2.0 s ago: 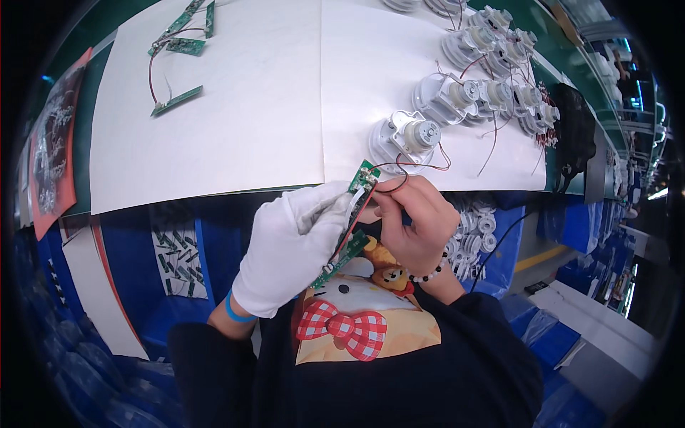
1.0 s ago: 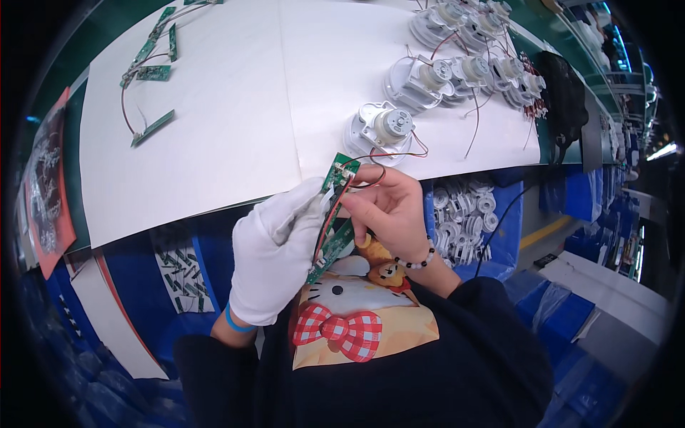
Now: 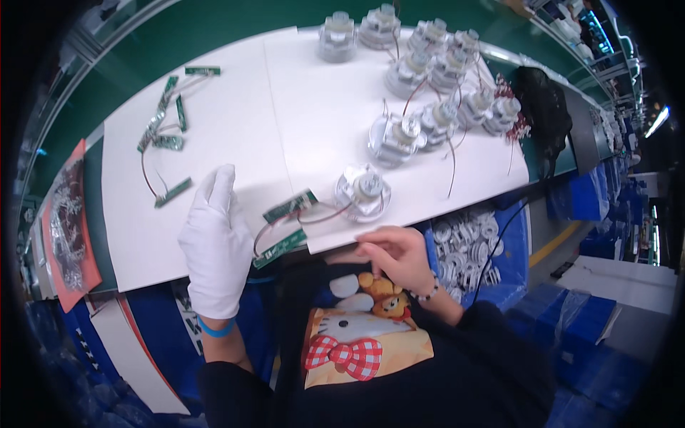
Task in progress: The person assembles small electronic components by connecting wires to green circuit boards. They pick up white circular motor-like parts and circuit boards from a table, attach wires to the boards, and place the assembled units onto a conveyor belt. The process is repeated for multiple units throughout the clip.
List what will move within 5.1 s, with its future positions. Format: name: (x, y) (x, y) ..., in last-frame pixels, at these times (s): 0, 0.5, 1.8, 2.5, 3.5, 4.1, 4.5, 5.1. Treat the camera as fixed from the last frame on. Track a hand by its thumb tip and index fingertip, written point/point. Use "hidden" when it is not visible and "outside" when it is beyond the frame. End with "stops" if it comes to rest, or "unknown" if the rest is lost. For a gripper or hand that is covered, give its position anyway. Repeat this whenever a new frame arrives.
white round motor assembly: (363, 193) (310, 110) (102, 89) stops
wired pair of green circuit boards: (285, 219) (251, 215) (125, 65) stops
white round motor assembly: (337, 39) (337, 39) (316, 40) (309, 165) stops
wired pair of green circuit boards: (166, 173) (166, 173) (166, 173) (166, 173) (247, 194) (187, 216) (190, 216) (287, 245)
left hand: (246, 206)/(242, 173) (317, 95)/(298, 90) (330, 44)/(322, 21) (292, 174)/(308, 129) (212, 179)/(231, 175) (188, 226)/(183, 229) (204, 221)/(194, 223) (306, 260)/(305, 259)
right hand: (365, 247)/(357, 239) (398, 192)/(397, 185) (385, 197)/(385, 190) (326, 228)/(326, 226) (337, 240)/(330, 247) (338, 249)/(332, 256) (326, 256)/(321, 252) (323, 250)/(326, 244)

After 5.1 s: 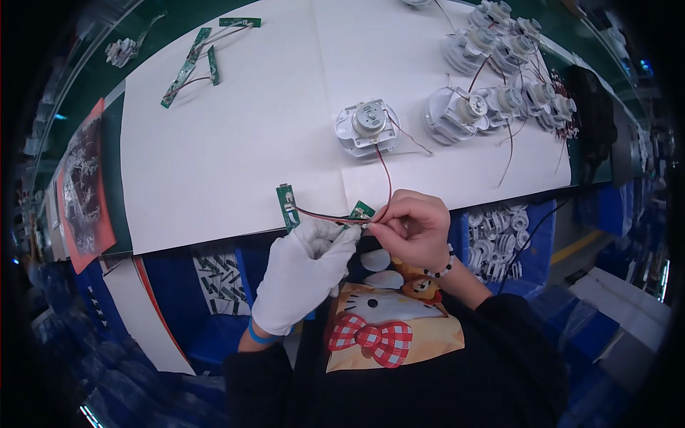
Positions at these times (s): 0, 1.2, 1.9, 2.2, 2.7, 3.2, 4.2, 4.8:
wired pair of green circuit boards: (332, 217) (354, 224) (319, 215) (334, 223) (344, 229) (339, 227) (336, 212) (333, 225)
left hand: (351, 235)/(348, 233) (359, 238)/(360, 234) (323, 228)/(325, 223) (340, 235)/(343, 228) (356, 244)/(356, 229) (362, 240)/(363, 230) (346, 230)/(347, 214) (348, 240)/(351, 218)
right hand: (371, 226)/(376, 220) (379, 230)/(367, 213) (410, 187)/(411, 184) (411, 227)/(404, 213) (387, 213)/(388, 210) (390, 207)/(394, 210) (375, 210)/(374, 201) (376, 208)/(371, 200)

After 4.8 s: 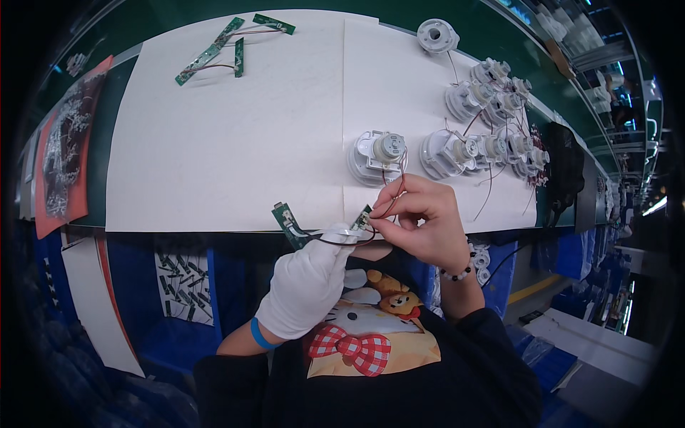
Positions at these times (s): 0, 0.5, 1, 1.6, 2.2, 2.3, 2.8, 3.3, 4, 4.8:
white round motor assembly: (378, 157) (378, 157) (378, 157) outside outside stops
wired pair of green circuit boards: (342, 230) (356, 235) (333, 198) outside outside stops
white round motor assembly: (437, 36) (437, 36) (437, 36) (437, 36) (435, 34) (435, 35) (308, 67) (373, 148) (365, 157) (365, 157)
wired pair of green circuit boards: (210, 64) (210, 64) (210, 64) (210, 64) (210, 64) (210, 64) (210, 64) (210, 64) (218, 57) (235, 124)
left hand: (346, 249)/(352, 229) (344, 255)/(357, 237) (336, 159)/(342, 108) outside (449, 47)/(429, 23) (446, 44)/(425, 18) (307, 79)/(290, 57) (359, 152)/(348, 127) (211, 80)/(207, 75) (230, 128)/(235, 101)
right hand: (376, 223)/(373, 215) (379, 234)/(372, 214) (384, 213)/(393, 216) (375, 210)/(385, 217) (378, 212)/(389, 217) (380, 210)/(391, 215) (387, 190)/(406, 164) (373, 170)/(376, 174) (300, 208)/(317, 212) (308, 225)/(299, 234)

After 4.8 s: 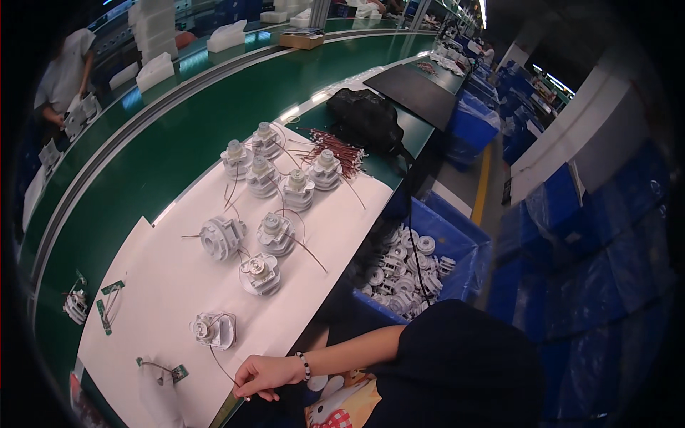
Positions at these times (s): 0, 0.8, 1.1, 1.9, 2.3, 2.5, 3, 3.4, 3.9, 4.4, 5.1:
wired pair of green circuit boards: (164, 369) (158, 368) (161, 381) (215, 397) (214, 398) (213, 398) (218, 393) (219, 392) (235, 387) (234, 392) (228, 393)
left hand: (164, 374)/(150, 358) (167, 373)/(163, 373) (180, 381)/(175, 381) (236, 401)/(237, 402) (236, 400)/(236, 401) (239, 400)/(237, 397) (241, 400)/(239, 394) (244, 396)/(243, 394) (251, 398)/(251, 399) (250, 402)/(247, 398) (244, 400)/(243, 399)
right hand: (238, 393)/(244, 399) (253, 401)/(256, 407) (246, 402)/(247, 406) (246, 380)/(245, 378) (247, 376)/(242, 375) (250, 377)/(245, 377) (254, 372)/(247, 373) (252, 370)/(246, 370) (261, 375)/(249, 369) (259, 368)/(248, 356) (283, 363)/(281, 363)

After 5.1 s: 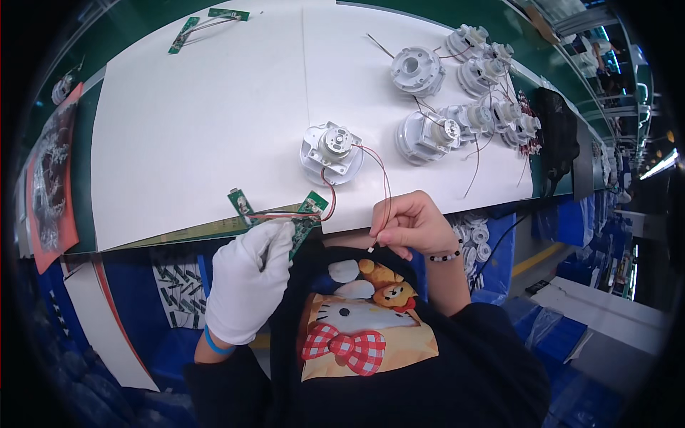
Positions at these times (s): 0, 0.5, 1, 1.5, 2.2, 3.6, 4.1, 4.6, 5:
wired pair of green circuit boards: (294, 216) (314, 225) (326, 237) (324, 227) (331, 241) (339, 249) stops
left hand: (286, 235)/(285, 233) (307, 243)/(306, 239) (317, 251)/(322, 253) (331, 250)/(329, 244) (337, 261)/(336, 246) (338, 275)/(340, 247) (339, 277)/(344, 246) (344, 280)/(349, 249) (340, 281)/(342, 252)
right hand: (377, 234)/(371, 232) (372, 237)/(369, 222) (370, 228)/(371, 219) (356, 223)/(359, 216) (373, 231)/(374, 227) (382, 237)/(381, 232) (378, 235)/(368, 212) (379, 238)/(388, 205) (374, 243)/(386, 214)

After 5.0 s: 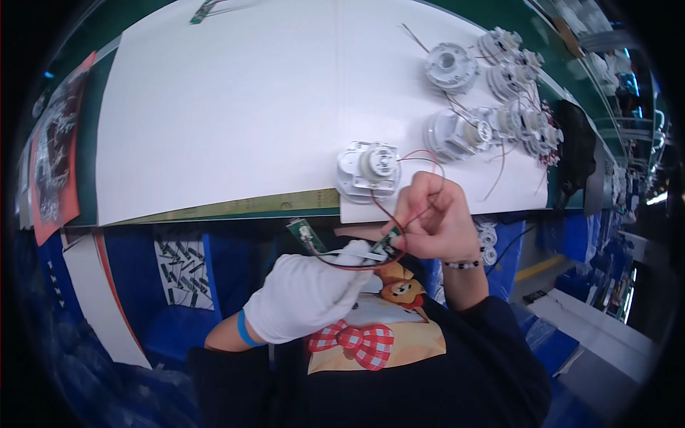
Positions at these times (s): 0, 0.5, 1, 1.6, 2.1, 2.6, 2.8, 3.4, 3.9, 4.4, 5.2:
white round motor assembly: (368, 171) (368, 171) (368, 171) (351, 152) (333, 168) (310, 168) (320, 154) outside outside stops
wired pair of green circuit boards: (362, 248) (363, 260) (363, 262) (362, 232) (348, 228) (289, 111) (302, 109) outside outside stops
wired pair of green circuit boards: (207, 10) (207, 10) (207, 10) (207, 10) (207, 10) (207, 10) (207, 10) (207, 10) outside (271, 41) (268, 111)
left hand: (355, 275)/(362, 247) (342, 284)/(360, 247) (349, 284)/(367, 252) (328, 223)/(347, 223) (318, 220)/(338, 221) (317, 185)/(289, 105) (312, 176)/(297, 117) outside outside (247, 76)/(249, 71) (227, 127)/(234, 118)
right hand: (395, 240)/(410, 212) (402, 249)/(424, 229) (398, 250)/(443, 233) (396, 257)/(399, 206) (392, 245)/(391, 202) (366, 178)/(368, 166) (367, 180)/(366, 170) (374, 180)/(374, 177) (378, 183)/(378, 179) (373, 183)/(373, 176) (326, 230)/(329, 185)

